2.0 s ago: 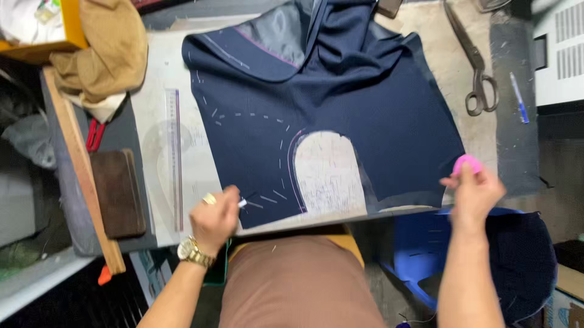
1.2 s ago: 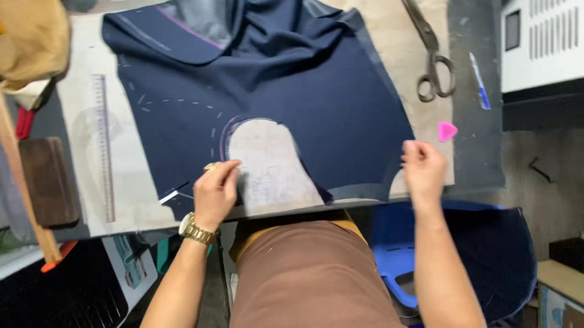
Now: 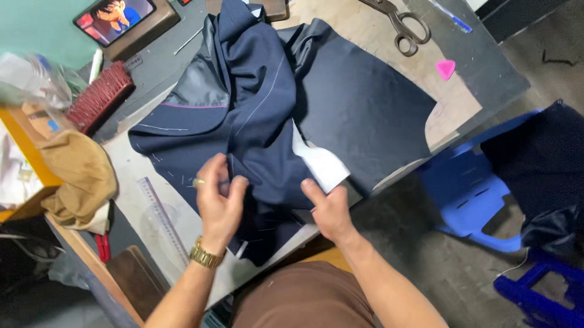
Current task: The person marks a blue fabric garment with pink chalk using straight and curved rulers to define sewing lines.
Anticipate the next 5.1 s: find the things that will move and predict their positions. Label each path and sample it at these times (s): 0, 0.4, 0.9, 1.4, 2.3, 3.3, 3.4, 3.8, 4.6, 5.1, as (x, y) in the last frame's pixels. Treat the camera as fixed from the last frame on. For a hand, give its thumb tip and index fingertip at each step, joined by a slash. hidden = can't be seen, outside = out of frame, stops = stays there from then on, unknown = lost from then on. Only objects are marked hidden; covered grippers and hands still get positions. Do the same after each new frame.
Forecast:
navy blue garment: (265, 128) (261, 128) (246, 128) stops
left hand: (243, 180)/(224, 157) (282, 216)/(261, 205) (286, 225)/(277, 221) (287, 217)/(290, 212) (285, 215)/(294, 221) stops
right hand: (303, 173)/(307, 174) (255, 228)/(256, 211) (287, 237)/(294, 237) (290, 231)/(294, 239) stops

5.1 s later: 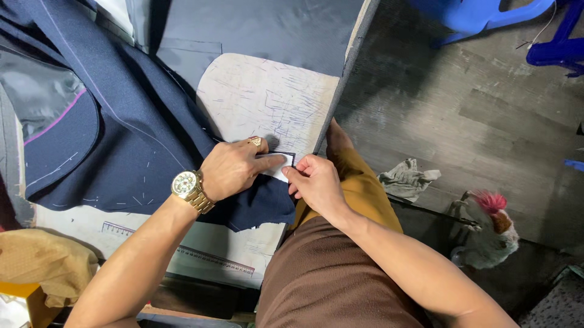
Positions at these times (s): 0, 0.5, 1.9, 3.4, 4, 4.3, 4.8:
navy blue garment: (151, 89) (150, 90) (170, 91) (166, 79) (194, 74) (182, 71) (176, 70)
left hand: (264, 163)/(282, 161) (264, 163)/(282, 161) (266, 161)/(276, 163) (229, 125)/(236, 133) (249, 168)/(248, 164) (240, 139)/(238, 144) (277, 98)/(272, 97)
right hand: (284, 170)/(291, 174) (283, 171)/(291, 174) (280, 160)/(291, 176) (264, 153)/(269, 126) (311, 38)/(299, 20) (243, 14)/outside outside

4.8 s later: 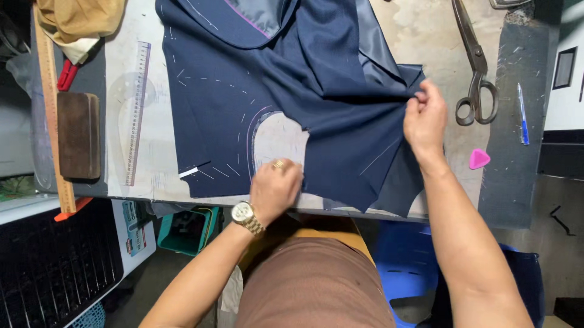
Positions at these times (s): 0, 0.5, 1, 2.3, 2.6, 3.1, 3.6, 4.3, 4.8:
pink triangular chalk: (478, 159) (478, 159) (478, 159) (478, 159) (478, 159) (478, 159) (478, 157) (485, 172) (370, 261)
clear straight ruler: (138, 114) (138, 114) (138, 114) (138, 114) (138, 110) (154, 142) (148, 195) (302, 214) (342, 220)
left hand: (301, 173)/(300, 170) (281, 151)/(284, 145) (283, 139)/(288, 133) (250, 125)/(252, 114) (135, 140)/(135, 137) (156, 166)/(147, 175) (152, 219)/(154, 207) (264, 235)/(271, 227) (344, 227)/(340, 222)
right hand: (412, 100)/(420, 84) (416, 137)/(442, 114) (383, 122)/(382, 115) (380, 123)/(385, 115) (438, 169)/(436, 167) (461, 174)/(473, 173) (468, 159)/(477, 162) (495, 164)/(486, 171) (366, 258)/(357, 249)

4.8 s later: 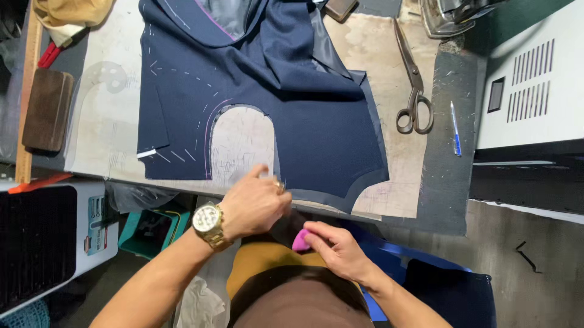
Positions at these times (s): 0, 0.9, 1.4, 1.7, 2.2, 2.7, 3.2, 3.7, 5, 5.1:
pink triangular chalk: (302, 241) (308, 213) (279, 216) (307, 228) (307, 229) (307, 230) (279, 216) (268, 177) (274, 184) (275, 184)
clear straight ruler: (283, 202) (298, 175) (296, 170) (296, 173) (295, 180) (294, 180) (292, 180) stops
left hand: (284, 210)/(282, 206) (278, 212)/(285, 211) (278, 211)/(279, 216) (304, 225)/(304, 225) (306, 228)/(307, 228) (306, 228)/(307, 229) (275, 218)/(276, 218) (265, 175)/(265, 175) (280, 189)/(274, 177) (280, 189)/(275, 178)
right hand: (300, 240)/(292, 231) (309, 210)/(311, 203) (304, 193)/(304, 191) (300, 175)/(297, 169) (291, 191)/(292, 178) (290, 195)/(292, 181) (290, 196)/(291, 181) (286, 200)/(289, 182) stops

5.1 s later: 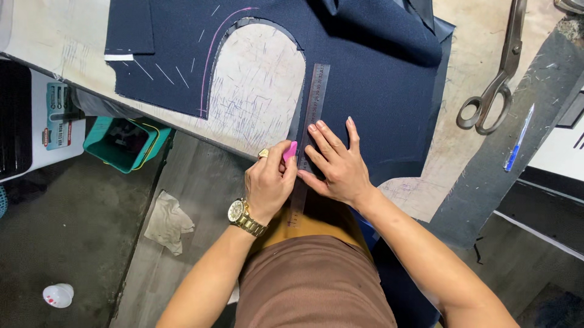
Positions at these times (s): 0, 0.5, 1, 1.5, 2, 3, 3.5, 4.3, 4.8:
pink triangular chalk: (290, 150) (294, 151) (294, 151) (297, 157) (298, 184) (395, 158) (265, 128) (313, 172) (313, 167)
clear straight ruler: (308, 146) (308, 146) (308, 146) (309, 147) (313, 144) (174, 89) (295, 90) (306, 145) (306, 143)
left hand: (293, 156)/(291, 141) (294, 156)/(294, 143) (294, 154)/(295, 141) (297, 161)/(299, 148) (296, 192)/(295, 175) (34, 99)/outside (301, 84)/(299, 89) (278, 148)/(310, 150) (276, 146)/(307, 148)
right hand: (295, 168)/(305, 148) (297, 168)/(305, 149) (298, 168)/(305, 149) (298, 169)/(306, 150) (298, 187)/(307, 167) (391, 156)/(386, 149) (260, 126)/(250, 119) (309, 172)/(315, 169) (308, 167)/(315, 170)

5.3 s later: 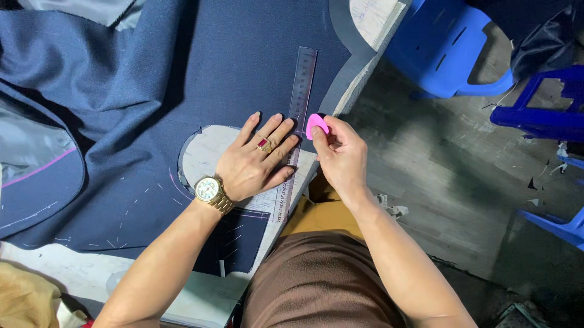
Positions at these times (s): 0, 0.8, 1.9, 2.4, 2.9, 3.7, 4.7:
pink triangular chalk: (316, 126) (315, 124) (322, 148) (344, 46) outside outside outside
clear straight ruler: (295, 134) (294, 132) (290, 138) (294, 146) (279, 177) (175, 299) (175, 299)
left hand: (293, 169)/(298, 137) (291, 168)/(298, 137) (285, 165)/(291, 144) (289, 178)/(280, 181) (273, 225)/(272, 208) (166, 244)/(148, 241) (199, 223)/(177, 225)
right hand: (316, 131)/(320, 121) (312, 130)/(316, 120) (318, 151)/(318, 146) (350, 45)/(352, 37) outside (194, 104)/(177, 101) (226, 69)/(213, 51)

